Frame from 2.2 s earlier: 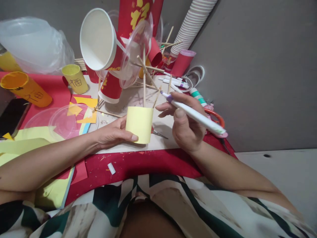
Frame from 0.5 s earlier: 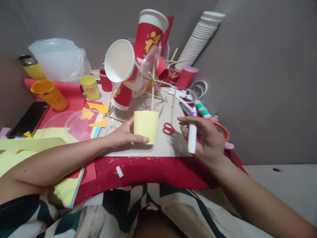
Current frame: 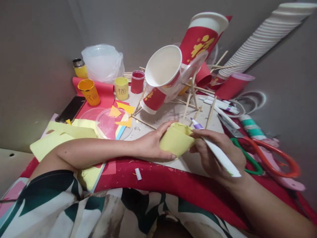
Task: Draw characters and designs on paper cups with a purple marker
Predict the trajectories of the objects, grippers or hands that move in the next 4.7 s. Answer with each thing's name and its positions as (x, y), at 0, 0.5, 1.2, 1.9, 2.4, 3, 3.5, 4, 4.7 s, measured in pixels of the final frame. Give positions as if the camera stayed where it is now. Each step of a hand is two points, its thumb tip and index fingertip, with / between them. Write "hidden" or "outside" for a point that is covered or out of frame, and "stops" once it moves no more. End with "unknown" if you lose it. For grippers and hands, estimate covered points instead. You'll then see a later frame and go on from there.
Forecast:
pale yellow paper cup: (176, 139) (188, 150) (182, 148) (180, 157) (171, 160) (175, 155) (168, 157) (166, 160) (165, 154)
white marker with purple tip: (215, 149) (229, 154) (247, 156) (261, 174) (252, 179) (248, 192) (231, 193) (227, 193) hidden
left hand: (184, 163)/(180, 120) (186, 144)/(193, 130) (181, 147)/(178, 145) (176, 154)/(183, 152) (175, 159)/(176, 158) (178, 151)/(173, 155) (175, 153)/(172, 157) (168, 154)/(171, 152) (171, 149)/(169, 151)
right hand: (193, 140)/(189, 132) (200, 145)/(196, 138) (218, 152)/(215, 132) (210, 161)/(213, 154) (203, 169)/(205, 168) (199, 185)/(197, 182) (187, 185)/(183, 178) (187, 186)/(180, 182) unknown

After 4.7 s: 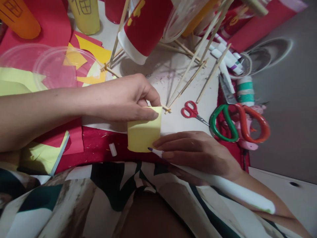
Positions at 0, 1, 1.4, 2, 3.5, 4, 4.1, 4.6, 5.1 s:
pale yellow paper cup: (144, 130) (145, 122) (146, 122) (150, 142) (161, 138) (162, 143) (158, 135) (162, 122) (153, 116)
white marker with purple tip: hidden (204, 180) (206, 164) (208, 138) (231, 136) (238, 137) (244, 134) (217, 148) (201, 136)
left hand: (154, 122)/(150, 125) (156, 109)/(157, 111) (160, 109)/(161, 111) (165, 132)/(161, 138) (167, 115)/(177, 108) (169, 141)/(166, 133) (168, 133)/(163, 133) (158, 129)/(152, 132) (153, 116)/(144, 119)

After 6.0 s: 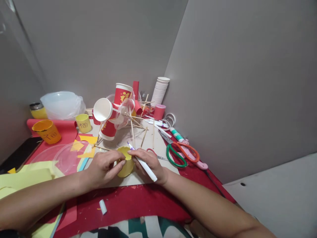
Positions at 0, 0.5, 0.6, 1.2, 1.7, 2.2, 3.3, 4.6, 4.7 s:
pale yellow paper cup: (125, 162) (125, 161) (127, 162) (129, 163) (129, 163) (128, 162) (128, 173) (127, 166) (126, 166)
white marker with purple tip: (143, 164) (150, 165) (151, 166) (152, 166) (151, 170) (151, 172) (147, 164) (147, 154) (147, 154)
left hand: (123, 161)/(125, 163) (123, 160)/(124, 165) (124, 162)/(124, 166) (126, 164)/(127, 168) (128, 169)/(130, 169) (130, 171)/(131, 170) (129, 161)/(128, 165) (125, 160)/(124, 160) (126, 160)/(124, 161)
right hand: (133, 161)/(127, 154) (138, 160)/(135, 152) (139, 160)/(136, 153) (139, 161)/(137, 153) (139, 163)/(135, 157) (140, 164)/(134, 160) (135, 161)/(130, 155) (132, 155)/(131, 146) (132, 155)/(131, 146)

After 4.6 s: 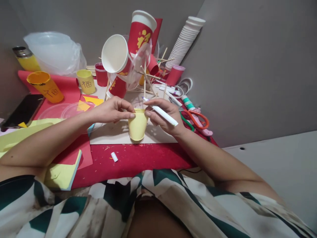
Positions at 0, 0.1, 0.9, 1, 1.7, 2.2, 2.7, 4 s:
white marker with purple tip: (161, 113) (161, 113) (158, 114) (159, 113) (155, 114) (165, 106) (169, 121) (163, 130)
left hand: (136, 119)/(134, 120) (136, 120)/(134, 120) (135, 120)/(136, 121) (136, 122)/(139, 122) (135, 121)/(131, 125) (133, 118)/(133, 122) (131, 119)/(132, 125) (130, 127)/(138, 127)
right hand: (145, 114)/(143, 106) (145, 114)/(144, 106) (141, 118)/(139, 108) (141, 117)/(140, 109) (138, 116)/(137, 108) (149, 104)/(146, 95) (151, 119)/(145, 114) (141, 127)/(142, 124)

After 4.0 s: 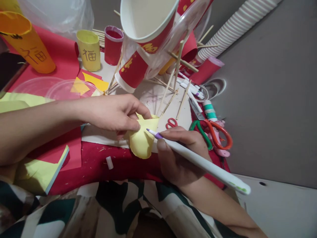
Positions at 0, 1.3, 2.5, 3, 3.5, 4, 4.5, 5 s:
white marker with purple tip: (197, 161) (188, 165) (185, 163) (185, 166) (186, 169) (182, 168) (182, 167) (190, 164)
right hand: (156, 140)/(160, 137) (150, 146)/(156, 145) (149, 144)/(154, 146) (150, 146)/(156, 147) (151, 151)/(154, 149) (150, 150)/(151, 150) (150, 148)/(153, 149) (155, 146)/(157, 145)

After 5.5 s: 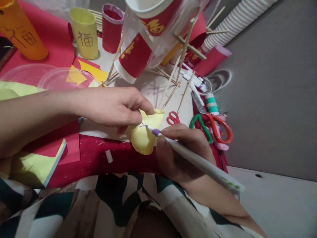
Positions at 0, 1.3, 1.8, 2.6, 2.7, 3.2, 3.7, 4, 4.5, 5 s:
white marker with purple tip: (195, 158) (200, 174) (193, 168) (187, 165) (187, 165) (188, 171) (207, 174) (200, 162) (196, 161) (194, 159)
left hand: (142, 123)/(154, 131) (142, 123)/(151, 133) (137, 120)/(149, 127) (139, 124)/(154, 129) (140, 124)/(153, 129) (138, 122)/(152, 128) (140, 124)/(151, 130) (139, 121)/(150, 127) stops
right hand: (155, 139)/(160, 139) (157, 148)/(159, 149) (157, 145)/(156, 145) (152, 145)/(154, 143) (152, 146)/(155, 145) (151, 150)/(149, 154) (161, 147)/(165, 147) (159, 140)/(162, 142) stops

